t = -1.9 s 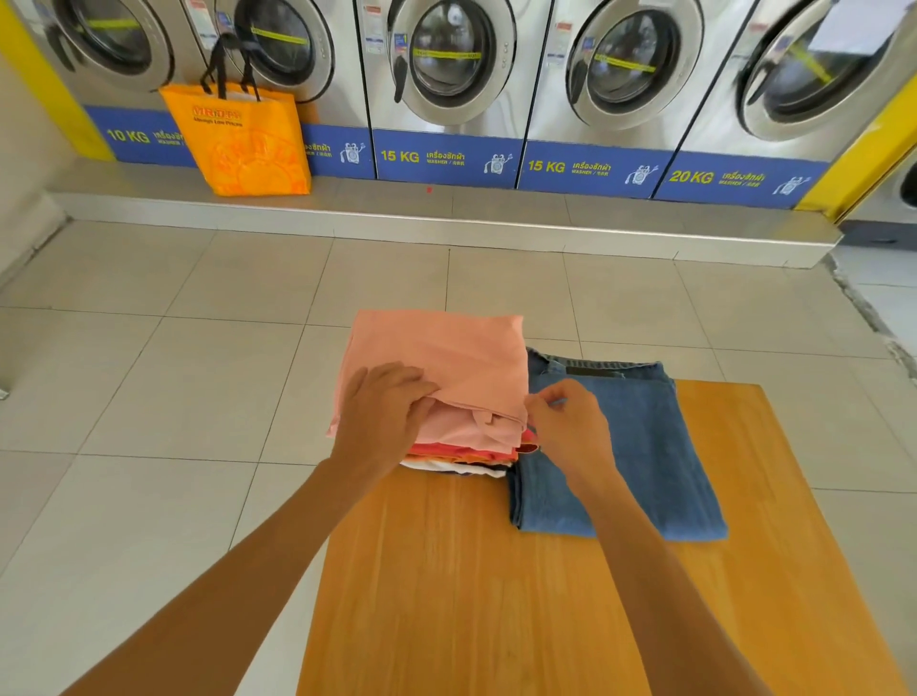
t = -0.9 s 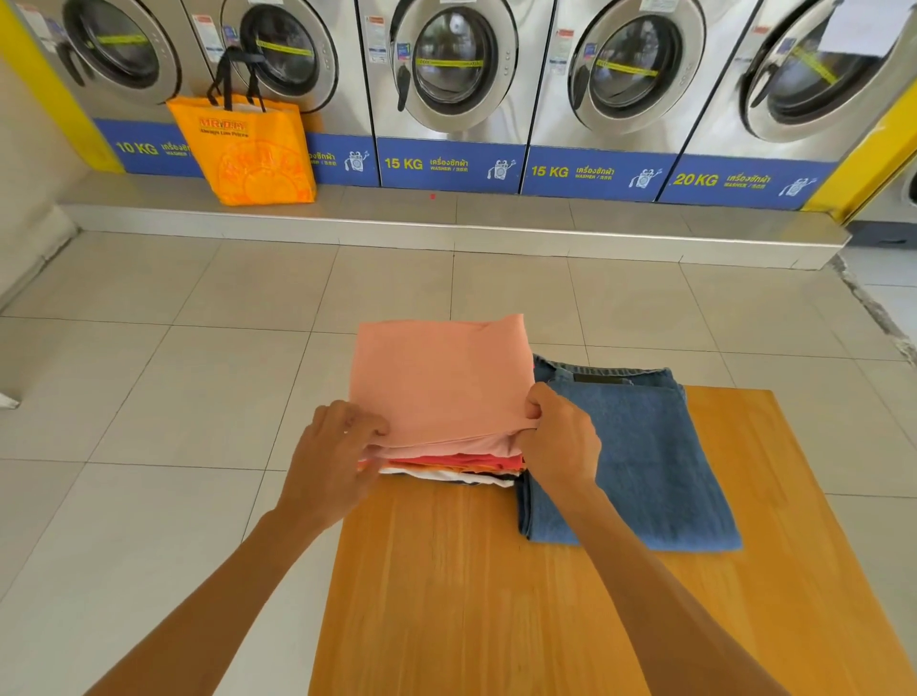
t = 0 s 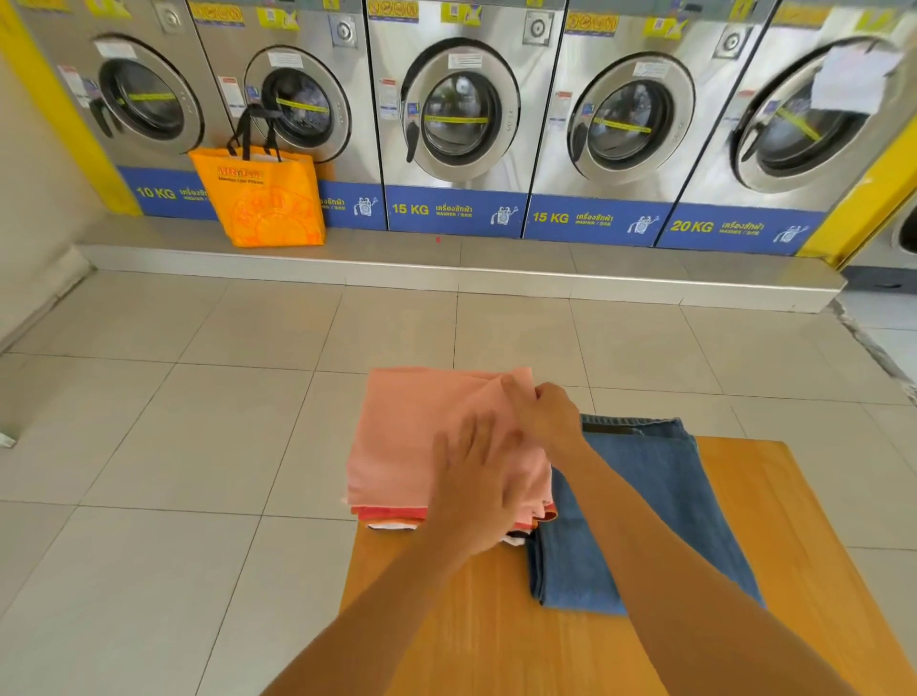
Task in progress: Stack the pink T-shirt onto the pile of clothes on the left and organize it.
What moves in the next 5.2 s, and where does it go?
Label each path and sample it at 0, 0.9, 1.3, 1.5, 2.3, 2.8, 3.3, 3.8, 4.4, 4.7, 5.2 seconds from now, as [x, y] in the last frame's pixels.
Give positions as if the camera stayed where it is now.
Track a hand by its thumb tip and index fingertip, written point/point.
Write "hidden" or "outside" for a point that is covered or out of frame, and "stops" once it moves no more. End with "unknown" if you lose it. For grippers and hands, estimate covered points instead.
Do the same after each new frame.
left hand: [518, 467]/[515, 429] [401, 375]/[414, 372] [371, 390]/[369, 384] [371, 371]/[376, 383] [382, 420]/[353, 433] [354, 427]/[362, 423] [454, 437]/[457, 408] [407, 436]/[396, 397] [441, 422]/[444, 392] [434, 418]/[431, 385] [415, 399]/[399, 372]
right hand: [510, 380]/[524, 408] [537, 375]/[540, 380] [496, 400]/[500, 383] [435, 425]/[437, 392] [425, 442]/[444, 397] [547, 451]/[549, 425] [535, 500]/[525, 485] [545, 515]/[534, 493] [539, 432]/[521, 415] [485, 423]/[510, 394] [519, 417]/[538, 385]

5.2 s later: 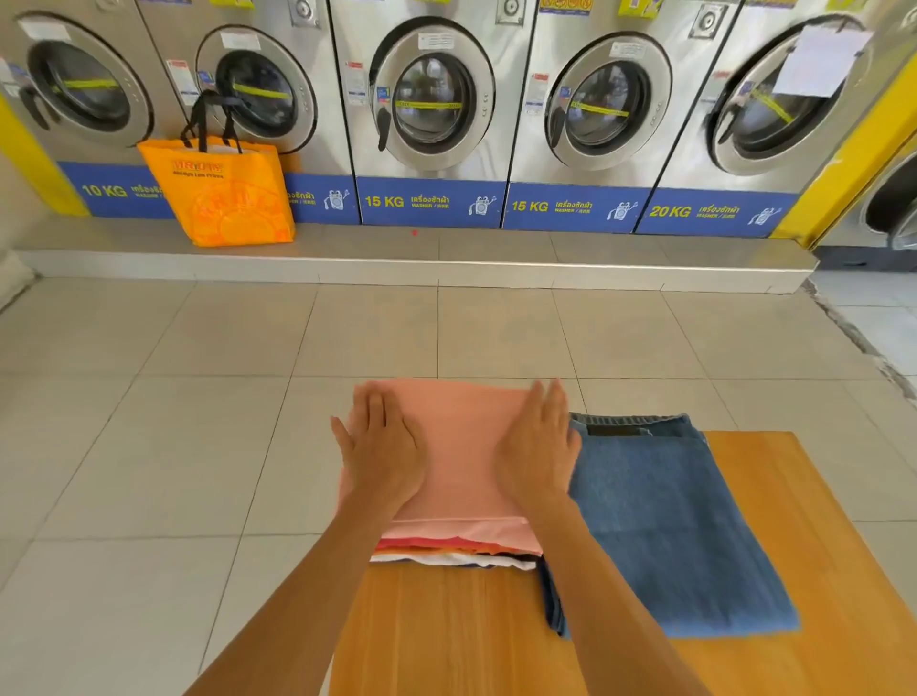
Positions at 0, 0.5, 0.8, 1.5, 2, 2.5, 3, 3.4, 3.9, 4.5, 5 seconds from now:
left hand: [405, 413]/[384, 382] [387, 392]/[387, 386] [374, 392]/[371, 397] [360, 440]/[357, 479] [334, 489]/[328, 535] [475, 466]/[459, 424] [508, 491]/[454, 415] [508, 493]/[453, 417] [463, 460]/[449, 413] [428, 411]/[432, 388] [397, 382]/[394, 395]
right hand: [522, 425]/[539, 388] [465, 432]/[490, 404] [464, 430]/[491, 402] [465, 430]/[482, 405] [432, 476]/[441, 424] [497, 412]/[504, 389] [517, 370]/[521, 380] [490, 372]/[503, 399] [470, 439]/[470, 414] [481, 431]/[487, 401] [482, 432]/[494, 396]

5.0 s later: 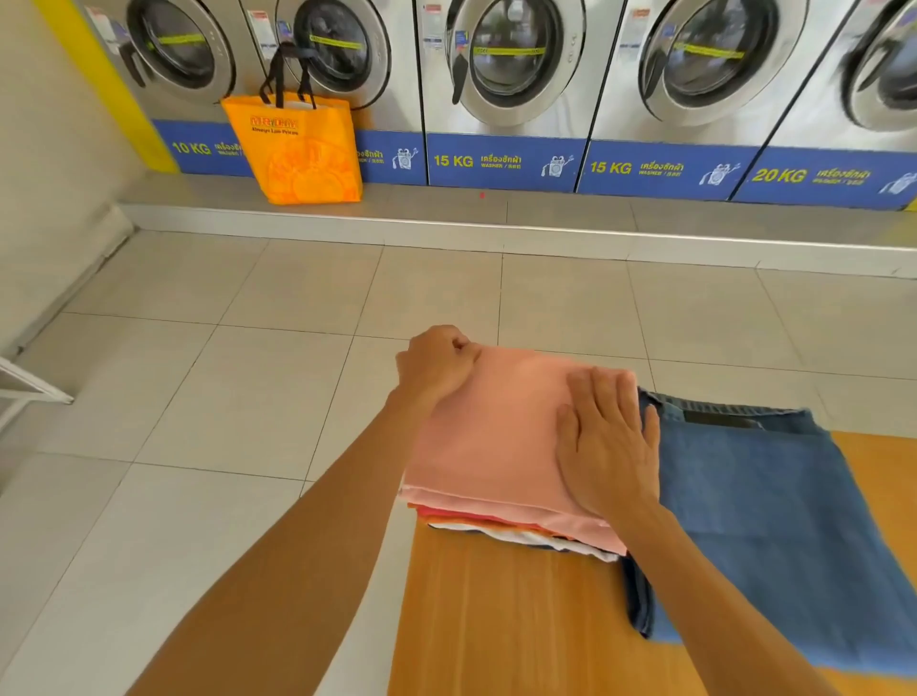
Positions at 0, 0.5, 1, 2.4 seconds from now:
left hand: [476, 344]/[471, 358] [469, 351]/[464, 353] [433, 321]/[435, 330] [466, 398]/[443, 365]

